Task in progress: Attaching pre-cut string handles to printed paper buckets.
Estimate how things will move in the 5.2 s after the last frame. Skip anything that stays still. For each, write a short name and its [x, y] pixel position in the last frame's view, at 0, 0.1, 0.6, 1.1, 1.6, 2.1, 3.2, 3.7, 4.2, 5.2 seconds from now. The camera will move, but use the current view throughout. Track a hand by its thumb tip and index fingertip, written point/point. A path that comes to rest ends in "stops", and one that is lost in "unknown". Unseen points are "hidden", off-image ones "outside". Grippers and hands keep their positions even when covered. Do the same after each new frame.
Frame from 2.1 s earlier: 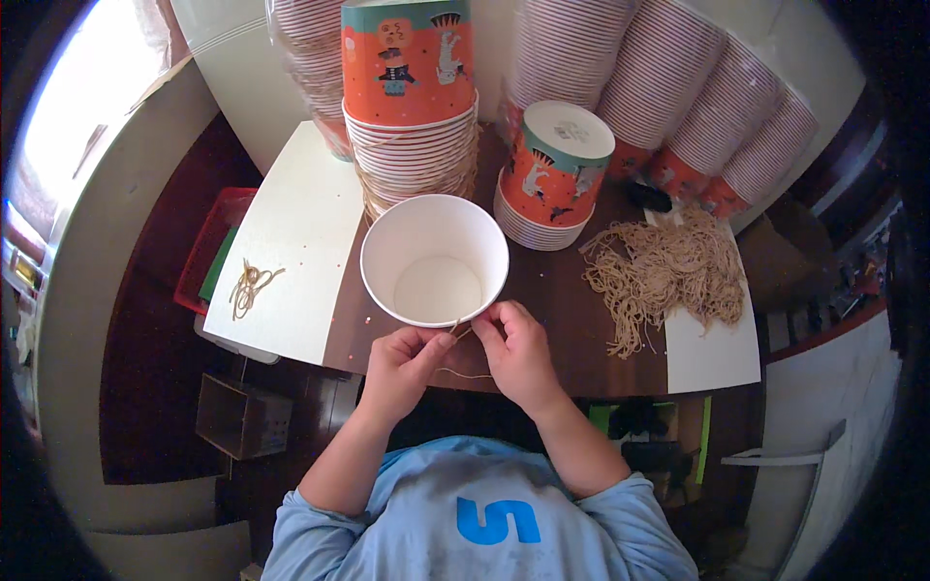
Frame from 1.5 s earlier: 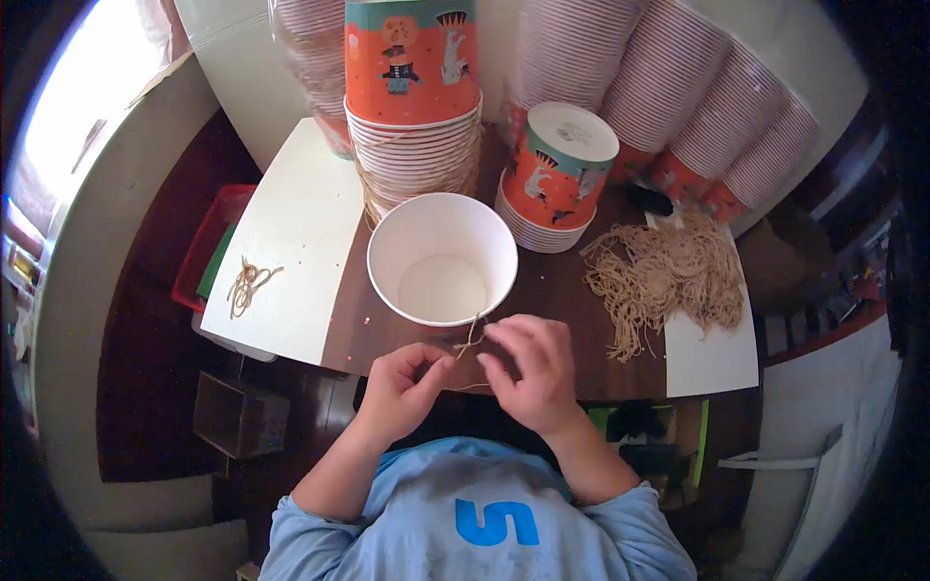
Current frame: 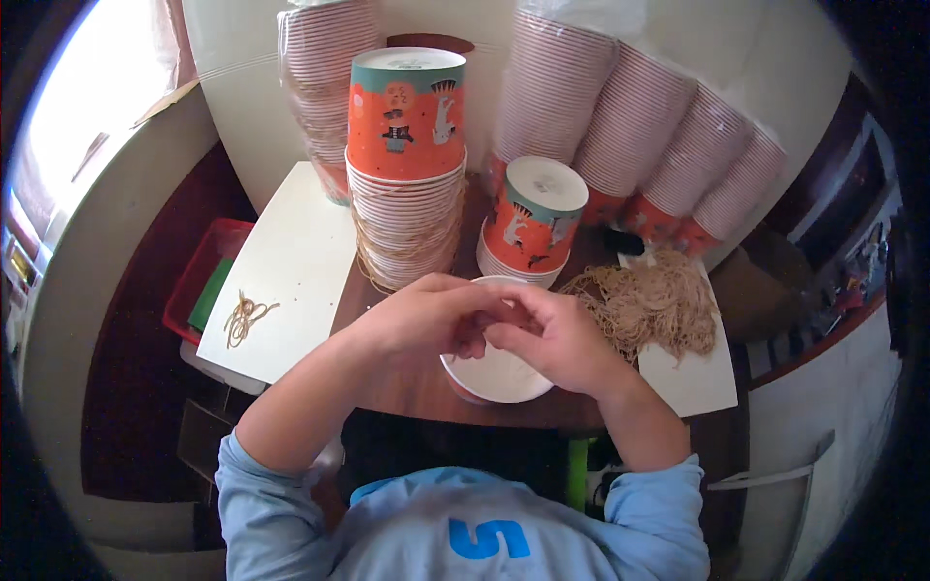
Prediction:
tan string handle: hidden [509, 331] [490, 355] [484, 345] [488, 374] [555, 353] [543, 394] [544, 395] [546, 367] [457, 341]
left hand: [492, 286]/[511, 319] [469, 295]/[499, 335] [480, 359]/[493, 324] [474, 334]/[477, 293] [480, 374]/[484, 389] [450, 338]/[444, 301] [455, 330]/[462, 328] [468, 328]/[454, 317] [447, 338]/[451, 330] [437, 341]/[447, 334]
right hand: [489, 337]/[490, 296] [515, 328]/[514, 320] [515, 338]/[522, 281] [493, 351]/[495, 345] [502, 374]/[503, 363] [536, 310]/[539, 303] [546, 350]/[547, 344] [546, 346]/[549, 345] [517, 320]/[519, 313] [470, 340]/[472, 338]

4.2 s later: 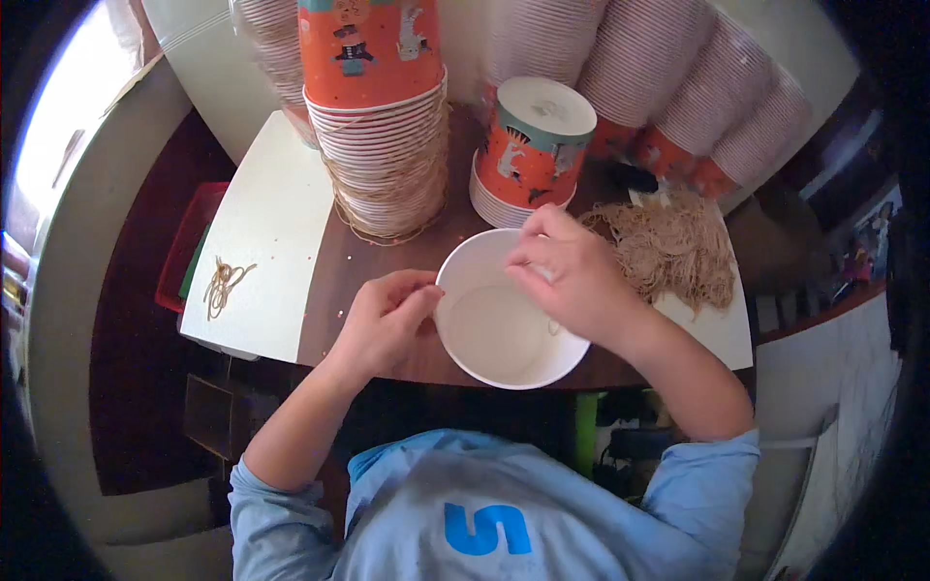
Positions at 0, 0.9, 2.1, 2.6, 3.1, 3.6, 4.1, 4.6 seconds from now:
orange printed paper bucket: [510, 311] [516, 316] [510, 273] [493, 293] [505, 298] [440, 265] [435, 265] [439, 259]
tan string handle: [554, 325] [447, 294] [562, 241] [432, 319] [446, 362] [453, 343] [441, 347] [442, 343]
left hand: [435, 291]/[441, 281] [424, 294]/[437, 285] [439, 317]/[451, 311] [427, 343]/[436, 341] [430, 360]/[427, 349] [447, 360]/[443, 354] [438, 363]/[429, 356] [441, 362]/[439, 349]
right hand: [518, 268]/[520, 259] [462, 293]/[465, 290] [471, 334]/[477, 320] [485, 325]/[483, 312] [459, 393]/[466, 386] [475, 352]/[474, 341] [457, 349]/[438, 346] [463, 345]/[444, 340]

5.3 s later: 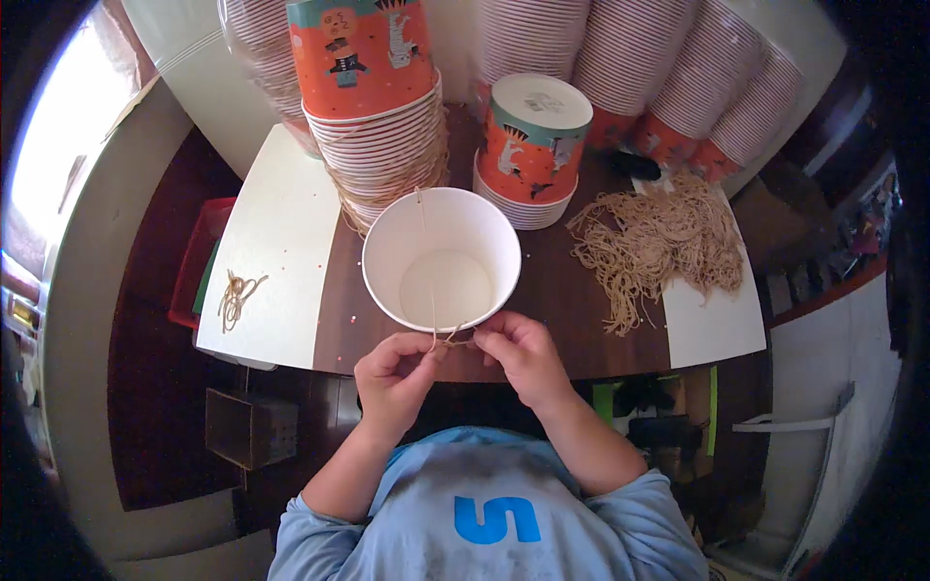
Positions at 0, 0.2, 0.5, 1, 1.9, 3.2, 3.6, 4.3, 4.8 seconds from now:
orange printed paper bucket: [442, 261] [436, 255] [437, 255] [436, 255] [437, 254] [449, 283] [204, 39] [363, 41] [363, 41]
tan string handle: [440, 337] [438, 331] [438, 333] [435, 330] [434, 333] [415, 276] hidden hidden hidden
left hand: [436, 351]/[435, 345] [439, 350]/[438, 344] [440, 352]/[438, 344] [457, 350]/[454, 337] [442, 351]/[439, 355] [356, 363]/[352, 349] [179, 155]/[118, 76] [341, 154]/[295, 119] [542, 223]/[471, 156]
right hand: [479, 331]/[470, 330] [471, 338]/[461, 339] [467, 340]/[463, 338] [469, 342]/[472, 340] [478, 328]/[482, 330] [495, 227]/[487, 204] [422, 18]/outside [484, 128]/[498, 96] [540, 129]/[553, 112]

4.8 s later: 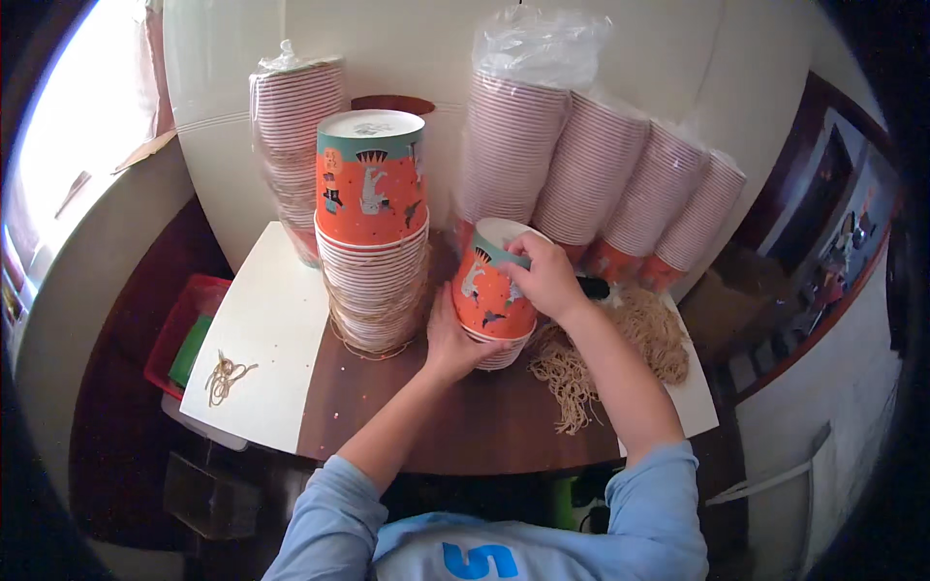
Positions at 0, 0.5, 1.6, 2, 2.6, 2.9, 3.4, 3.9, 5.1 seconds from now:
orange printed paper bucket: [497, 280] [547, 190] [612, 251] [456, 405] [452, 401] [454, 401] [453, 401] [452, 400] [448, 394]
orange printed paper bucket: hidden hidden [492, 256] [507, 267] stops
tan string handle: hidden hidden hidden hidden hidden hidden [508, 361] [611, 285] [471, 419]
left hand: [501, 342]/[443, 283] [502, 327]/[459, 281] [462, 284]/[453, 288] [406, 381]/[423, 360] [386, 376]/[386, 361] [398, 371]/[393, 352] [392, 394]/[390, 375] [387, 389]/[388, 372] [461, 423]/[467, 431]
right hand: [502, 265]/[513, 251] [558, 200]/[576, 189] [712, 245]/[694, 232] [518, 397]/[512, 391] [536, 340]/[540, 336] [591, 273]/[587, 275] [512, 368]/[517, 357] [629, 240]/[624, 244] [479, 428]/[472, 414]

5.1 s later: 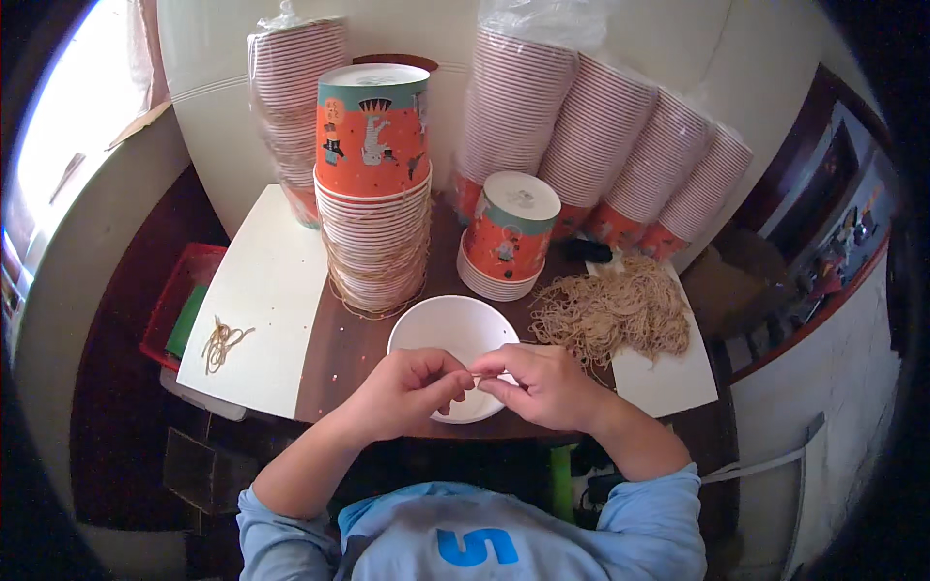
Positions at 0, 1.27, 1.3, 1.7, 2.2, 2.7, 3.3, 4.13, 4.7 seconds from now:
orange printed paper bucket: [453, 349] [481, 361] [480, 362] [485, 376] [486, 377] [486, 378] [489, 360] [487, 349] [475, 342]
tan string handle: [477, 376] [515, 338] [508, 333] [446, 346] [435, 348] [436, 346] [428, 352] [448, 338] [423, 391]
left hand: [466, 380]/[472, 389] [423, 337]/[428, 327] [422, 345]/[427, 334] [411, 353]/[420, 350] [419, 348]/[429, 341] [418, 349]/[428, 339] [416, 355]/[420, 353] [401, 358]/[402, 362] [423, 425]/[424, 426]
right hand: [485, 385]/[478, 370] [519, 344]/[521, 340] [510, 341]/[511, 336] [453, 350]/[455, 349] [447, 347]/[450, 346] [448, 345]/[451, 345] [435, 350]/[434, 347] [490, 317]/[482, 300] [452, 440]/[452, 433]

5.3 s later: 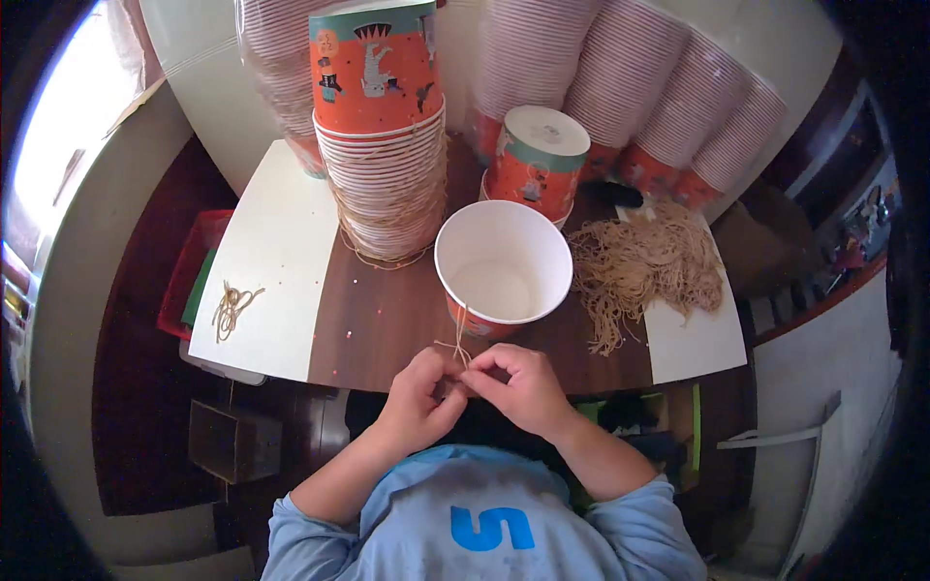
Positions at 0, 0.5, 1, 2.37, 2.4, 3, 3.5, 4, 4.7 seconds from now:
orange printed paper bucket: [503, 267] [500, 267] [466, 259] [456, 260] stops
left hand: [462, 386]/[457, 375] [454, 349]/[454, 332] [437, 336]/[442, 341] [437, 344]/[435, 335] [437, 343]/[435, 334] [443, 340]/[444, 332] [461, 344]/[460, 335] [447, 339]/[452, 342] [443, 379]/[444, 379]
right hand: [468, 377]/[472, 370] [479, 354]/[480, 347] [455, 341]/[442, 336] [477, 324]/[469, 320] [476, 325]/[470, 320] [462, 340]/[456, 337] [468, 344]/[468, 337] [473, 340]/[476, 337] [479, 368]/[480, 334]

